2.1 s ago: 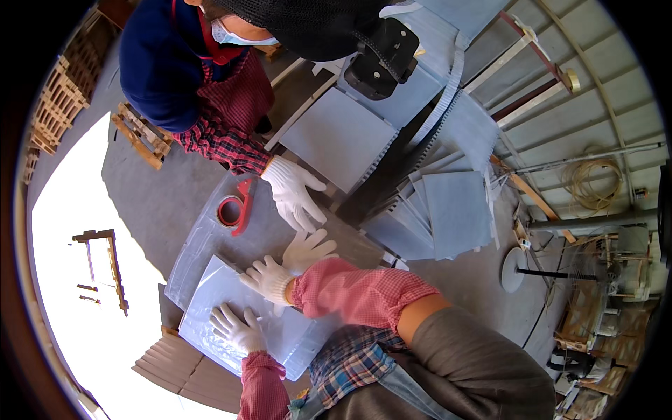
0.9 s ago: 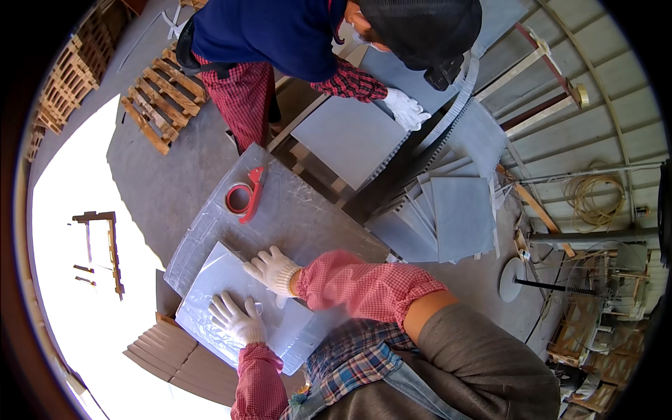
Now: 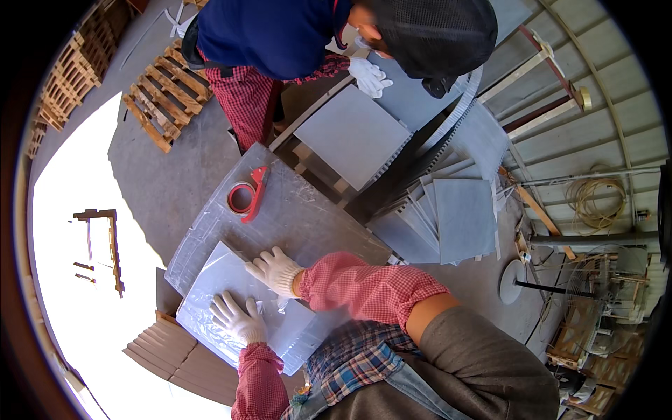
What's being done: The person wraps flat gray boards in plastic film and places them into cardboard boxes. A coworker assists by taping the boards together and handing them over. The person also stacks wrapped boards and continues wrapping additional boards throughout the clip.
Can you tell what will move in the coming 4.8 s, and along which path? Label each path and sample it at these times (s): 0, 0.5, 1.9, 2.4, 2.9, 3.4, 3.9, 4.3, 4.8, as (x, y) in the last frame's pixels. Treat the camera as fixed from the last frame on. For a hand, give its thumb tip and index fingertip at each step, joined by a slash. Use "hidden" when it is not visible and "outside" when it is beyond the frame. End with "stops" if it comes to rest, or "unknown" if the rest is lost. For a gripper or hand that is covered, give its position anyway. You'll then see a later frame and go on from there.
right hand: (274, 289)/(250, 261) (274, 286)/(249, 261) (272, 283)/(249, 260) (275, 283)/(251, 260) (290, 300)/(252, 256) (289, 296)/(252, 254) (299, 293)/(278, 252) (317, 285)/(299, 257) (308, 305)/(303, 272)

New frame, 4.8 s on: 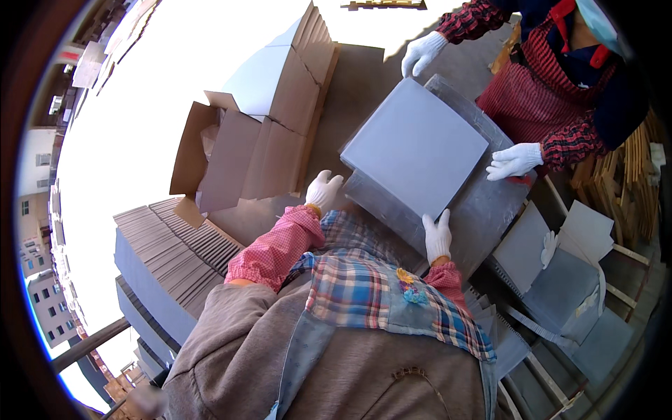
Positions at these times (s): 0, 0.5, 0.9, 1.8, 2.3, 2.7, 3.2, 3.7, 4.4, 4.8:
stack of flat gray boards: (416, 148) (418, 151) (420, 150) (500, 182) (502, 200) (494, 194) (482, 181) (470, 185) (510, 186) (511, 186)
left hand: (341, 175)/(333, 173) (376, 138)/(372, 143) (379, 138)/(377, 144) (502, 231)/(483, 193) (479, 237)/(518, 257) (473, 229)/(503, 242) (475, 228)/(504, 242) (468, 222)/(495, 234) (471, 225)/(498, 237) (475, 226)/(501, 241)
right hand: (425, 215)/(447, 211) (413, 210)/(448, 214) (404, 213)/(447, 215) (445, 227)/(486, 223) (458, 231)/(487, 239) (471, 263)/(471, 250) (460, 250)/(455, 227) (458, 238)/(455, 227) (463, 226)/(498, 246) (463, 226)/(486, 244)

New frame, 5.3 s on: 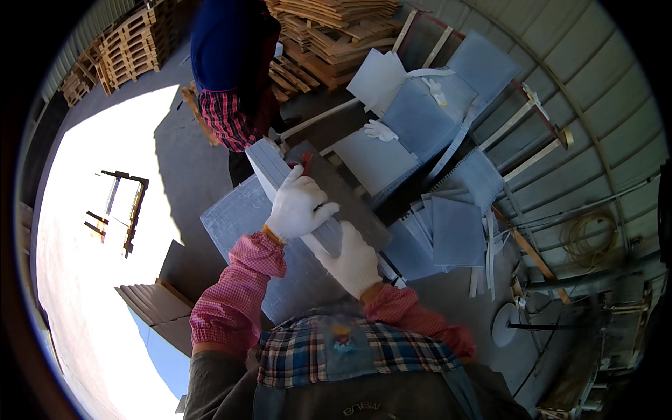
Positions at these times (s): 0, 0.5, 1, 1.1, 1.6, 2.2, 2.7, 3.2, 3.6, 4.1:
right hand: (320, 252)/(342, 226) (322, 248)/(346, 224) (323, 255)/(345, 220) (324, 257)/(346, 219) (326, 263)/(341, 215) (330, 262)/(364, 216) (322, 255)/(359, 220) (319, 251)/(352, 222) stops

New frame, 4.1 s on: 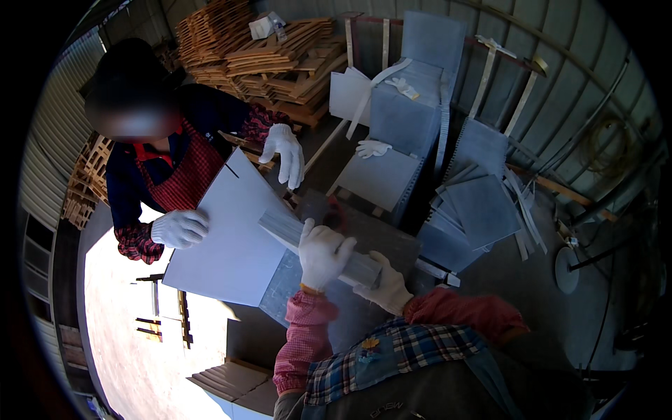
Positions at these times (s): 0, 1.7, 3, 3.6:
left hand: (353, 240)/(343, 245) (354, 241)/(344, 246) (443, 393)/(418, 385) (392, 258)/(377, 258)

